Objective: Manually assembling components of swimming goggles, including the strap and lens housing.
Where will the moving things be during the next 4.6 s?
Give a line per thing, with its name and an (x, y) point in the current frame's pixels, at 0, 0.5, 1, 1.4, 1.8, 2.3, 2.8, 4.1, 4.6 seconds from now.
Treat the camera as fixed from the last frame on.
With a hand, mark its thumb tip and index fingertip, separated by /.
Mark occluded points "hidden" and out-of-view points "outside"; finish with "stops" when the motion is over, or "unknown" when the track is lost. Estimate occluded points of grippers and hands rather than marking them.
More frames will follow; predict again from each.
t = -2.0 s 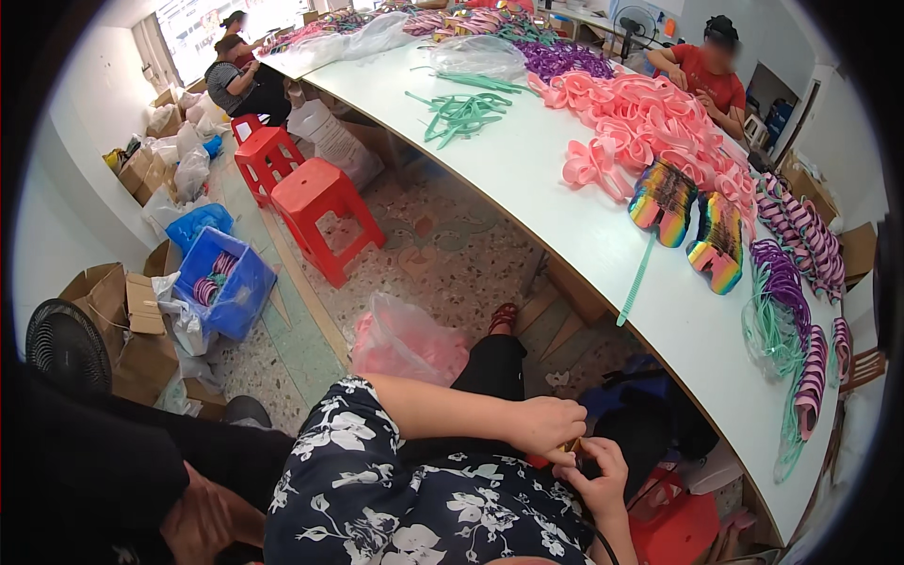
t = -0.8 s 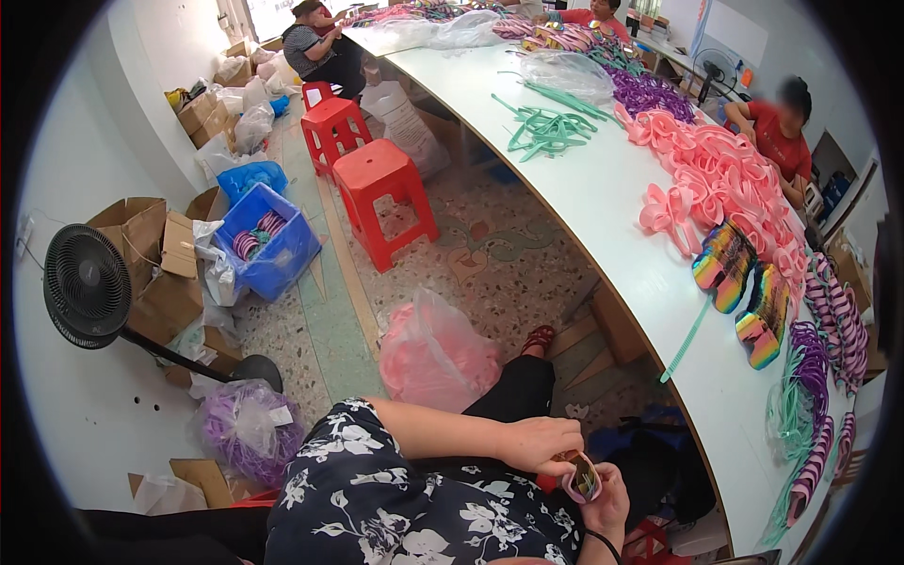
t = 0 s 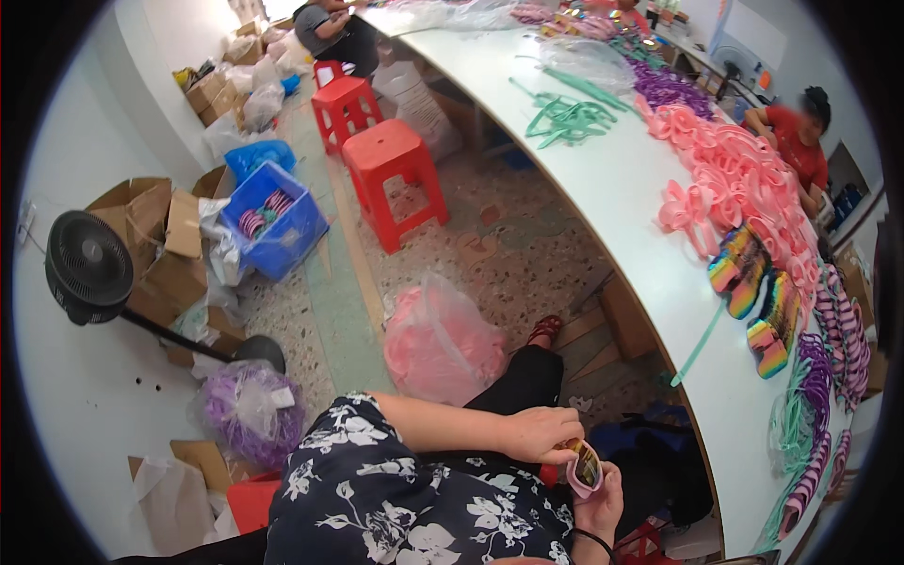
mirrored goggle lens with pink seal: (583, 465) (579, 456) (583, 449) (580, 444) (583, 449) (586, 442) (576, 437) (574, 450) (569, 459)
left hand: (572, 462)/(574, 442) (563, 454)/(567, 433) (568, 446)/(561, 432) (564, 446)/(554, 430) (567, 448)/(558, 432) (564, 438)/(555, 426) (554, 439)/(546, 426) (554, 453)/(546, 435) (551, 464)/(545, 444)
right hand: (615, 474)/(603, 466) (604, 456)/(597, 453) (617, 456)/(598, 443) (610, 451)/(599, 432) (616, 460)/(602, 442) (618, 451)/(604, 433) (607, 437)/(593, 424) (600, 454)/(587, 437) (595, 446)/(588, 447)

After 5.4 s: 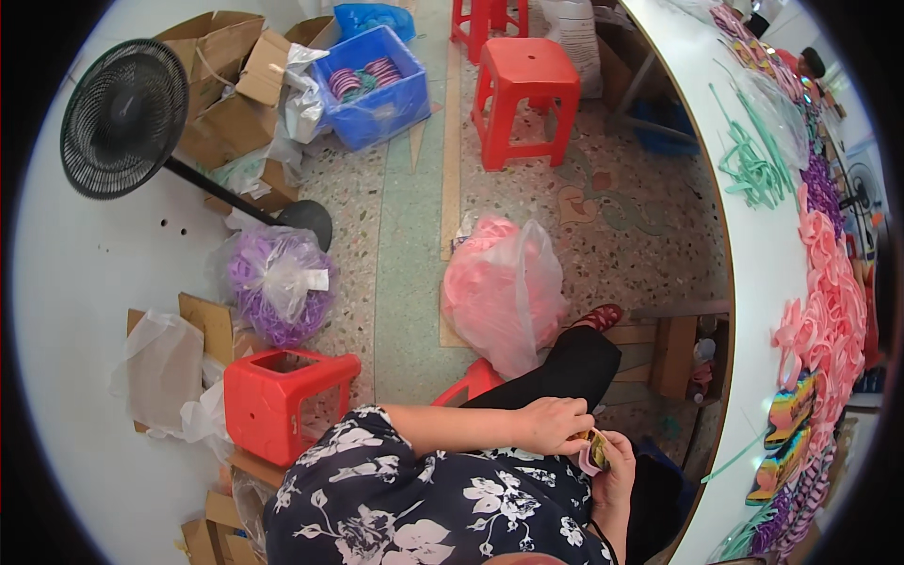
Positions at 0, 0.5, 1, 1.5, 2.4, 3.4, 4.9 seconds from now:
mirrored goggle lens with pink seal: (593, 451) (605, 446) (605, 484) (602, 513) (626, 529) (612, 543) (595, 554)
left hand: (583, 447)/(579, 430) (591, 437)/(594, 421) (595, 469)/(613, 455) (592, 496)/(614, 479) (617, 523)/(630, 509) (595, 546)/(622, 526) (586, 550)/(606, 541)
right hand: (606, 444)/(605, 435) (625, 461)/(619, 448) (616, 511)/(618, 494) (611, 544)/(613, 524) (599, 546)/(620, 537) (600, 548)/(615, 539) (582, 557)/(609, 550)

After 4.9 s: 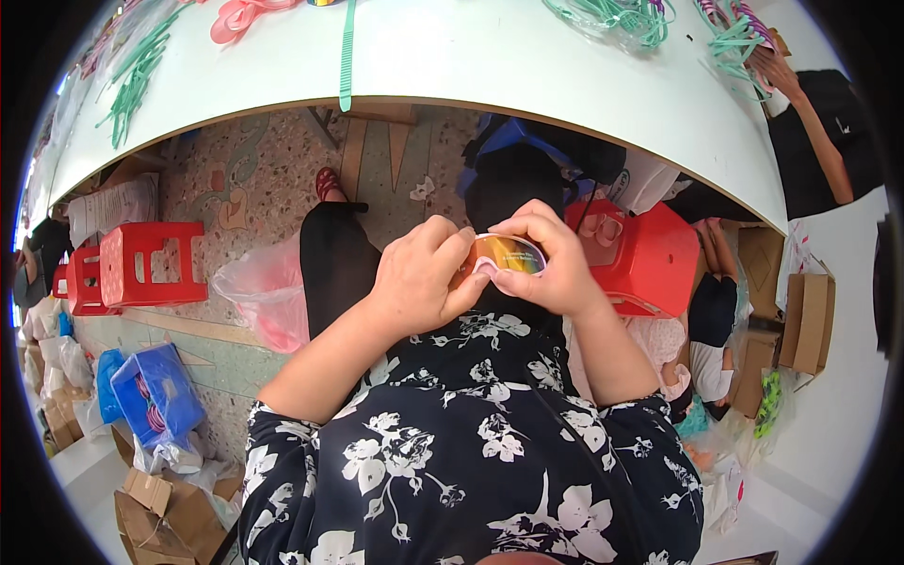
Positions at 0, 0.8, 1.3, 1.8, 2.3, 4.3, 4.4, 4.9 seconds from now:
mirrored goggle lens with pink seal: (497, 256) (470, 267) (452, 263) (472, 229) (448, 231) (459, 245) (460, 249) (476, 261)
purple goggle frame with green strap: hidden hidden hidden hidden hidden (470, 241) (466, 244) (487, 267)
left hand: (484, 273)/(472, 240) (451, 251)/(452, 239) (420, 204)/(425, 225) (449, 233)/(474, 217) (467, 244)/(462, 222) (482, 259)/(492, 242) (483, 270)/(492, 256) (495, 287)/(499, 259)
right hand: (496, 278)/(498, 231) (463, 285)/(480, 252) (461, 279)/(485, 261) (474, 252)/(500, 220) (466, 271)/(488, 222) (501, 260)/(506, 246) (496, 255)/(497, 242) (516, 270)/(515, 244)

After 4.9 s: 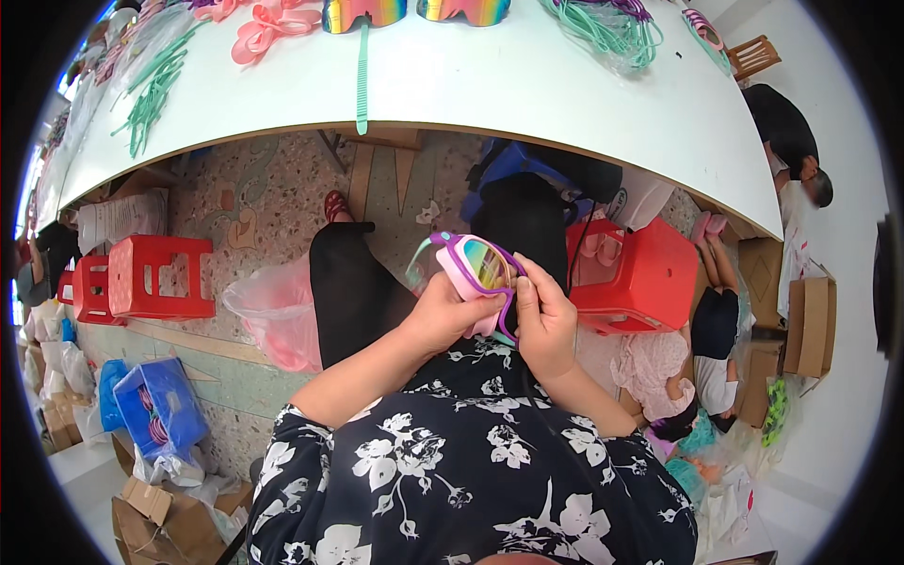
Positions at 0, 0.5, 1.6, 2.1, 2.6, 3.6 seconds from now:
mirrored goggle lens with pink seal: (483, 274) (443, 237) (522, 275) (521, 285) stops
purple goggle frame with green strap: (493, 280) (448, 240) (523, 274) (521, 284) stops
left hand: (501, 298)/(504, 272) (451, 238)/(458, 220) (528, 269)/(520, 244) (525, 279)/(526, 253) (506, 278)/(502, 263) (513, 266)/(510, 268)
right hand: (520, 282)/(519, 258) (478, 266)/(465, 272) (541, 275)/(549, 258) (542, 281)/(542, 270) (526, 281)/(524, 264) (534, 268)/(529, 265)

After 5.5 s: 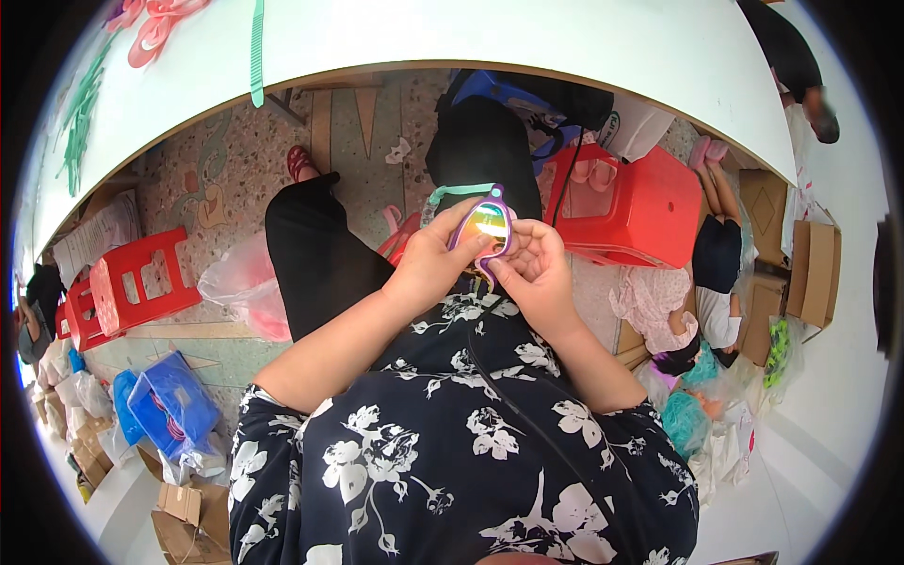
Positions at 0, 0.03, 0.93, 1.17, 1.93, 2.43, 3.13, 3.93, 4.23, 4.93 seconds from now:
mirrored goggle lens with pink seal: (484, 237) (484, 236) (499, 243) (472, 200) (515, 256) (529, 258) (520, 254) (507, 250) (486, 268) (463, 252)
purple goggle frame with green strap: (484, 237) (484, 236) (498, 246) (472, 201) (515, 255) (529, 255) (520, 251) (506, 250) (485, 271) (463, 253)
left hand: (486, 240)/(484, 205) (487, 240)/(485, 205) (475, 222)/(459, 192) (407, 196)/(408, 189) (494, 229)/(499, 210) (524, 229)/(516, 229) (512, 225)/(498, 225) (495, 266)/(477, 244) (483, 274)/(489, 220) (461, 267)/(442, 228)
right hand: (491, 260)/(511, 229) (494, 261)/(512, 229) (526, 256)/(503, 203) (491, 236)/(521, 181) (530, 226)/(525, 206) (536, 237)/(530, 225) (524, 245)/(529, 220) (502, 253)/(506, 207) (477, 262)/(471, 228) (484, 284)/(493, 254)

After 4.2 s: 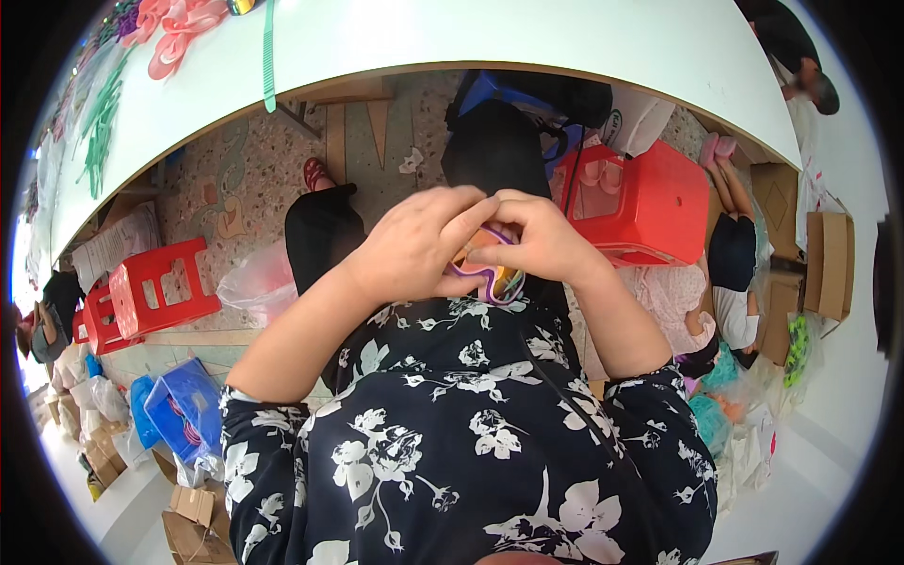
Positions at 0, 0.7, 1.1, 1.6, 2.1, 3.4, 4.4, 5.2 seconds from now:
mirrored goggle lens with pink seal: (487, 260) (466, 246) (481, 270) (478, 264) (478, 264) (482, 273) (484, 252) (470, 244)
purple goggle frame with green strap: (487, 263) (466, 247) (481, 271) (478, 265) (478, 264) (482, 269) (481, 252) (470, 244)
left hand: (485, 265)/(487, 211) (465, 260)/(446, 224) (474, 289)/(461, 236) (458, 290)/(450, 275) (475, 285)/(462, 244) (474, 288)/(471, 258) (464, 250)/(462, 230) (466, 253)/(448, 217)
right hand: (480, 255)/(474, 223) (487, 276)/(493, 245) (491, 297)/(495, 239) (486, 290)/(488, 245) (478, 291)/(484, 236) (488, 295)/(479, 245) (473, 281)/(474, 233) (479, 268)/(469, 228)

